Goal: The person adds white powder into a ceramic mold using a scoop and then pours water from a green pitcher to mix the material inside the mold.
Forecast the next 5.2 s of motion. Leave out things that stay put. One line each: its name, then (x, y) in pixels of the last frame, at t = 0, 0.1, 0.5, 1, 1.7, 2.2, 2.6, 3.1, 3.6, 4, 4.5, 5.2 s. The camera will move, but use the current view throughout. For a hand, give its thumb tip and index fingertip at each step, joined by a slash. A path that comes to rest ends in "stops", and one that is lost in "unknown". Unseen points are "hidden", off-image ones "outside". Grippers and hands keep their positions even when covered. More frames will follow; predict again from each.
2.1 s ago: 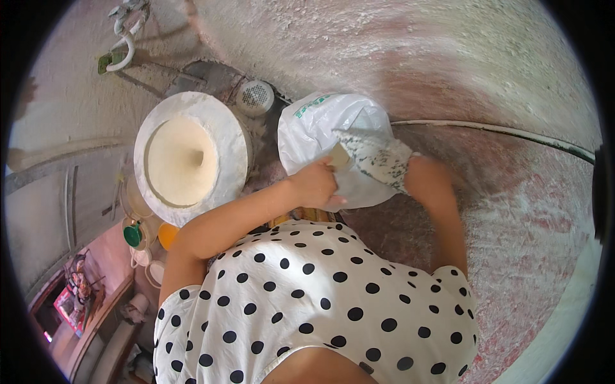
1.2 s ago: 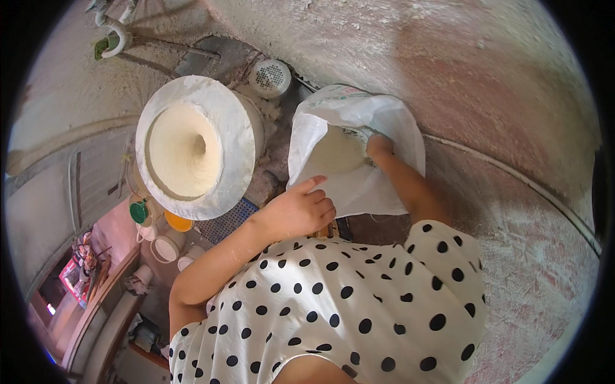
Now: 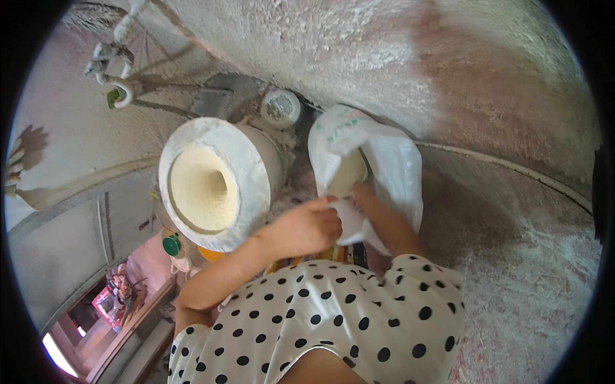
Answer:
powder-coated green scoop: (359, 173) (357, 174) (360, 171) (357, 153) (369, 175) (361, 186) (222, 190) (186, 203) (178, 203) (170, 199) (181, 189) (419, 203)
white powder sack: (365, 173) (365, 171) (365, 179) (367, 205) (358, 207) (301, 230) stops
left hand: (326, 235)/(328, 233) (332, 240)/(333, 238) (333, 243)/(333, 242) (328, 236)/(327, 234) (303, 186)/(313, 157) (240, 211)/(232, 193) (259, 285)/(253, 279) (296, 291)/(293, 288) (278, 280)/(277, 275) (281, 279)/(281, 274) (258, 276)/(257, 272) (105, 69)/(94, 63)
right hand: (362, 199)/(362, 200) (361, 200)/(361, 201) (356, 188)/(355, 189) (361, 174)/(357, 171) (378, 209)/(373, 206) (388, 229)/(381, 228) (260, 191)/(264, 198) (182, 187)/(189, 180) (175, 190)/(182, 185) (174, 189)/(175, 179) (205, 182)/(194, 165) (440, 257)/(439, 246)

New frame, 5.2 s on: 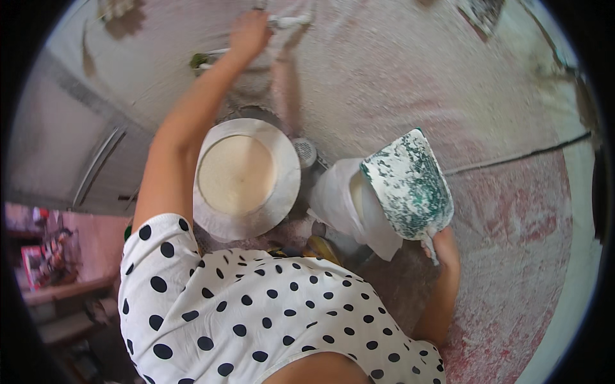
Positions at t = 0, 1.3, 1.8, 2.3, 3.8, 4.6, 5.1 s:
powder-coated green scoop: (408, 187) hidden hidden hidden hidden (358, 192) (369, 198)
white powder sack: (351, 204) (361, 182) (361, 177) (359, 182) (357, 190) (360, 195) (345, 189)
left hand: (265, 26)/(263, 16) (334, 164)/(323, 170) (340, 154)/(333, 168) (345, 163)/(338, 174) (355, 189)/(347, 195) (334, 170)/(343, 162) (329, 169)/(334, 139)
right hand: (423, 225)/(420, 222) (347, 180)/(350, 180) (346, 194)/(351, 193) (349, 203)/(354, 201) (338, 202)/(336, 203) (360, 214)/(357, 207) (379, 228)/(372, 232)

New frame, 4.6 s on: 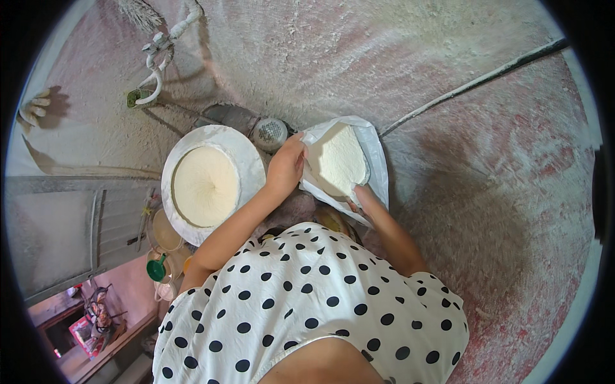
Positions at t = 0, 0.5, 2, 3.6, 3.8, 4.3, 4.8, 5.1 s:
powder-coated green scoop: (344, 163) (352, 170) (184, 169) (329, 118) (385, 154) (337, 148) (343, 171) (336, 173)
white powder sack: (344, 168) (328, 164) (328, 164) (328, 164) (328, 164) (342, 167) (339, 161) (345, 164)
left hand: (299, 157)/(305, 147) (294, 157)/(287, 125) (262, 289)/(259, 286) (245, 267)/(246, 267) (249, 225)/(251, 227) (295, 185)/(301, 177) (300, 182)/(305, 172) (299, 187)/(305, 177)
right hand: (352, 186)/(348, 178) (373, 199)/(367, 206) (191, 150)/(201, 145) (356, 162)/(358, 162) (417, 190)/(420, 192) (346, 160)/(347, 158) (348, 183)/(350, 183) (337, 180)/(340, 184)

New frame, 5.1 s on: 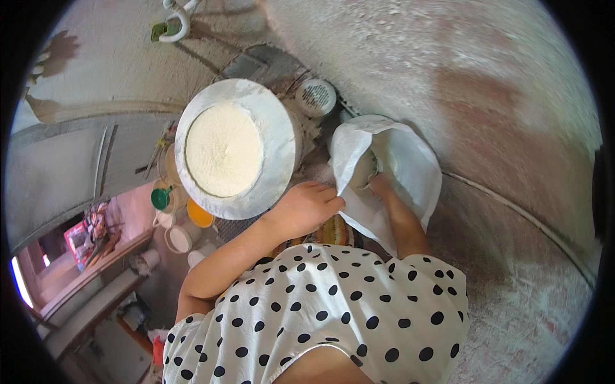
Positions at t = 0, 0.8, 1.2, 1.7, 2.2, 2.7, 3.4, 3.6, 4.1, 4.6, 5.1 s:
powder-coated green scoop: (371, 168) (382, 159) (398, 175) (254, 133) (225, 142) (208, 140) (205, 125) (220, 120) (544, 342) (552, 340) (556, 329)
white powder sack: (386, 180) (380, 176) (368, 174) stops
left hand: (327, 212)/(337, 206) (338, 211)/(344, 205) (274, 204)/(277, 185) (242, 245)/(242, 240) (251, 269)/(252, 266) (242, 261)/(243, 257) (240, 265)/(243, 262) (241, 254)/(242, 254) (245, 179)/(245, 184) (254, 179)/(254, 184) (253, 181)/(253, 186)
right hand: (370, 176)/(371, 181) (386, 197)/(384, 190) (399, 230)/(402, 221) (279, 186)/(286, 185) (246, 156)/(234, 136) (224, 138)/(206, 124) (227, 133)/(218, 112) (257, 163)/(278, 149) unknown

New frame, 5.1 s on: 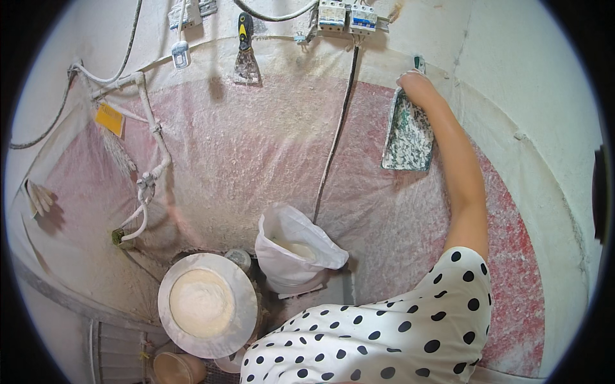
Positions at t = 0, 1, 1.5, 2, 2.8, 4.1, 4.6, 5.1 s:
left hand: (238, 325)/(240, 330) (271, 378)/(276, 380) (264, 373)/(268, 373) outside outside outside outside outside

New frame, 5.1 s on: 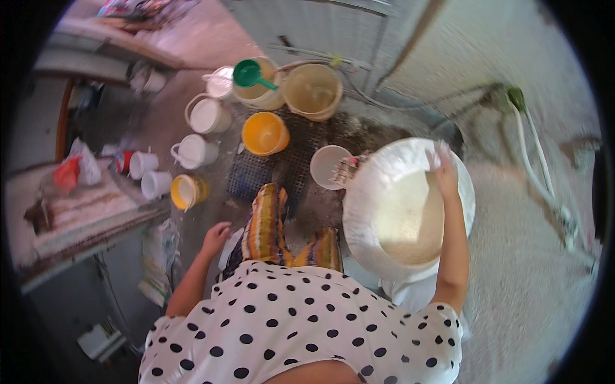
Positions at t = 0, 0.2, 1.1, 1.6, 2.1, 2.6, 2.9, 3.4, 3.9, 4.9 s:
green plastic water dipper: (248, 73) (248, 73) (247, 76) (246, 81) (251, 84) (246, 82) (249, 75) (326, 105) (427, 205) (429, 207)
left hand: (228, 230)/(230, 226) (231, 188)/(234, 187) (265, 91)/(269, 94) (243, 108)/(238, 100) (251, 104)/(250, 107) (241, 114)/(243, 111) (229, 116)/(228, 116) (255, 160)/(253, 162) (359, 236)/(369, 217) (360, 241)/(374, 210)
right hand: (431, 161)/(432, 151) (423, 174)/(424, 167) (401, 211)/(420, 217) (403, 211)/(418, 215) (404, 212)/(419, 216) (403, 214)/(415, 217) (391, 199)/(406, 188) (438, 232)/(444, 225) (427, 203)/(431, 195) (438, 199)/(432, 196)

